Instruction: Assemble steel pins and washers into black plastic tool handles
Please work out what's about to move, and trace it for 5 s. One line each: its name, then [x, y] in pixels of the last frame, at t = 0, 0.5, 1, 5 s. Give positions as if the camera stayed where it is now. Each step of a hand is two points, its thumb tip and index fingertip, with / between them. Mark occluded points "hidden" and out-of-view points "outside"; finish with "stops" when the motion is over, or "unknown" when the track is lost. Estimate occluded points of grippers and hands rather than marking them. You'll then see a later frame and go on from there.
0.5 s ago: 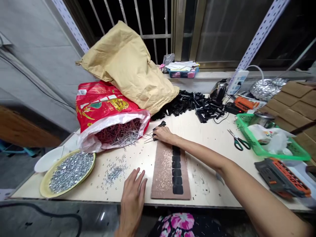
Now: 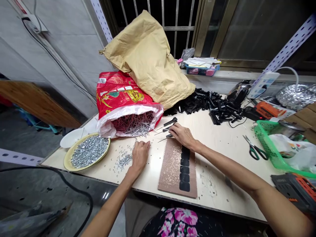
black plastic handle with steel pin: [171, 136] [186, 142] [204, 150] hidden
left hand: [149, 145]/[150, 143] [154, 140]/[154, 142] [155, 156]/[156, 154] unknown
right hand: [170, 131]/[170, 131] [176, 142]/[172, 140] [200, 148]/[195, 145] outside

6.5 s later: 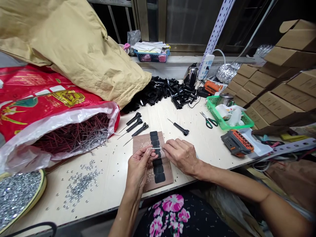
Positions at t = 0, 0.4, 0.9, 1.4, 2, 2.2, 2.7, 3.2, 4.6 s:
black plastic handle with steel pin: [164, 149] [165, 148] [166, 150] [173, 149] [174, 148] [174, 148] [173, 149] [168, 138] [190, 145]
left hand: [154, 149]/[152, 146] [155, 148]/[152, 145] [153, 150]/[151, 147] [154, 149]/[152, 148] [154, 149]/[152, 147] [154, 149]/[152, 148] [153, 149]/[152, 148] [144, 153]/[142, 148] [144, 155]/[140, 149]
right hand: [166, 149]/[165, 149] [166, 149]/[164, 150] [164, 149]/[165, 149] [165, 149]/[164, 150] [162, 148]/[163, 149] [161, 148]/[161, 149] [161, 150]/[160, 149] [163, 137]/[163, 138] [182, 155]/[182, 157]

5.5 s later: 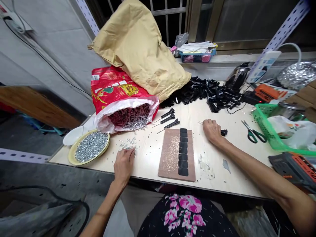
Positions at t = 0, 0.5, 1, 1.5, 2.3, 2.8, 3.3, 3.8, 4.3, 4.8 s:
black plastic handle with steel pin: [215, 128] [201, 135] [183, 139] [193, 138] [198, 140] [199, 139] [201, 145] [194, 143] [195, 141] [196, 139]
left hand: [134, 152]/[135, 149] [142, 146]/[142, 147] [168, 137]/[166, 136] [172, 134]/[169, 132] [177, 133]/[173, 131] [179, 132]/[176, 130] [181, 135]/[177, 132] [179, 136]/[176, 135] [177, 137]/[175, 137] [178, 133]/[175, 134]
right hand: [207, 125]/[205, 125] [189, 132]/[186, 131] [176, 138]/[172, 136] [181, 136]/[178, 136] [186, 135]/[183, 136] [187, 135]/[184, 135] [188, 139]/[185, 137] [185, 140]/[182, 139] [182, 139]/[182, 140] [184, 137]/[182, 137]

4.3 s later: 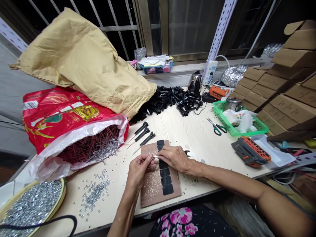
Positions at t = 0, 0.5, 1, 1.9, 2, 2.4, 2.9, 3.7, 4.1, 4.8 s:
black plastic handle with steel pin: [172, 155] [173, 153] [174, 157] [173, 155] [173, 155] [173, 154] [176, 155] [181, 160] [182, 157] [184, 153]
left hand: [154, 157]/[152, 157] [153, 153]/[152, 153] [155, 155]/[154, 155] [155, 154]/[153, 153] [155, 154]/[153, 153] [153, 153]/[153, 154] [158, 155]/[157, 156] [153, 163]/[152, 153] stops
right hand: [159, 157]/[161, 157] [161, 154]/[160, 154] [161, 156]/[160, 156] [159, 154]/[158, 153] [159, 155]/[158, 154] [160, 153]/[159, 153] [162, 154]/[162, 155] [169, 161]/[170, 164] unknown

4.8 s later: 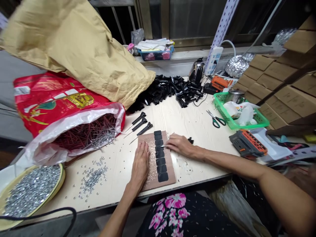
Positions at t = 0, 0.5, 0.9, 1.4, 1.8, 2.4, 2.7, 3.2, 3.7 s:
black plastic handle with steel pin: [179, 144] [192, 131] stops
black plastic handle with steel pin: [144, 130] [141, 134] [143, 132] [149, 135] [155, 137] [147, 145] [148, 145] [158, 143] [161, 145]
left hand: [149, 153]/[148, 143] [135, 163]/[137, 154] [96, 167]/[99, 164] [98, 162]/[102, 162] [100, 160]/[103, 162] [129, 148]/[129, 147] [131, 147]/[131, 147] [139, 147]/[138, 144] [141, 147]/[141, 145]
right hand: [168, 149]/[168, 148] [144, 134]/[141, 135] [139, 135]/[136, 137] [143, 130]/[142, 130] [149, 138]/[145, 139] [144, 147]/[137, 146] [145, 146]/[139, 145] [150, 144]/[149, 145] [148, 146]/[150, 145]

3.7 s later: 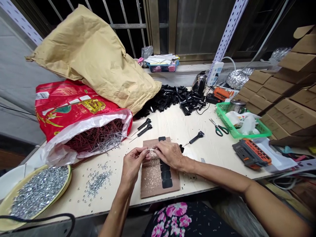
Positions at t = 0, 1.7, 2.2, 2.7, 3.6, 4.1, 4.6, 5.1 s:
black plastic handle with steel pin: [167, 150] [180, 141] [180, 137] [181, 143] [187, 154] [184, 152] [183, 150] [175, 146]
left hand: [148, 151]/[147, 149] [155, 158]/[155, 147] [156, 158]/[155, 148] [156, 158]/[154, 148] [168, 154]/[167, 152] [167, 148]/[166, 148] [165, 147]/[162, 145] [164, 142]/[164, 142]
right hand: [155, 150]/[156, 150] [170, 147]/[172, 152] [171, 144]/[172, 149] [173, 152]/[174, 157] [175, 155]/[174, 156] [173, 150]/[173, 153] [173, 148]/[172, 148] [169, 147]/[165, 141]

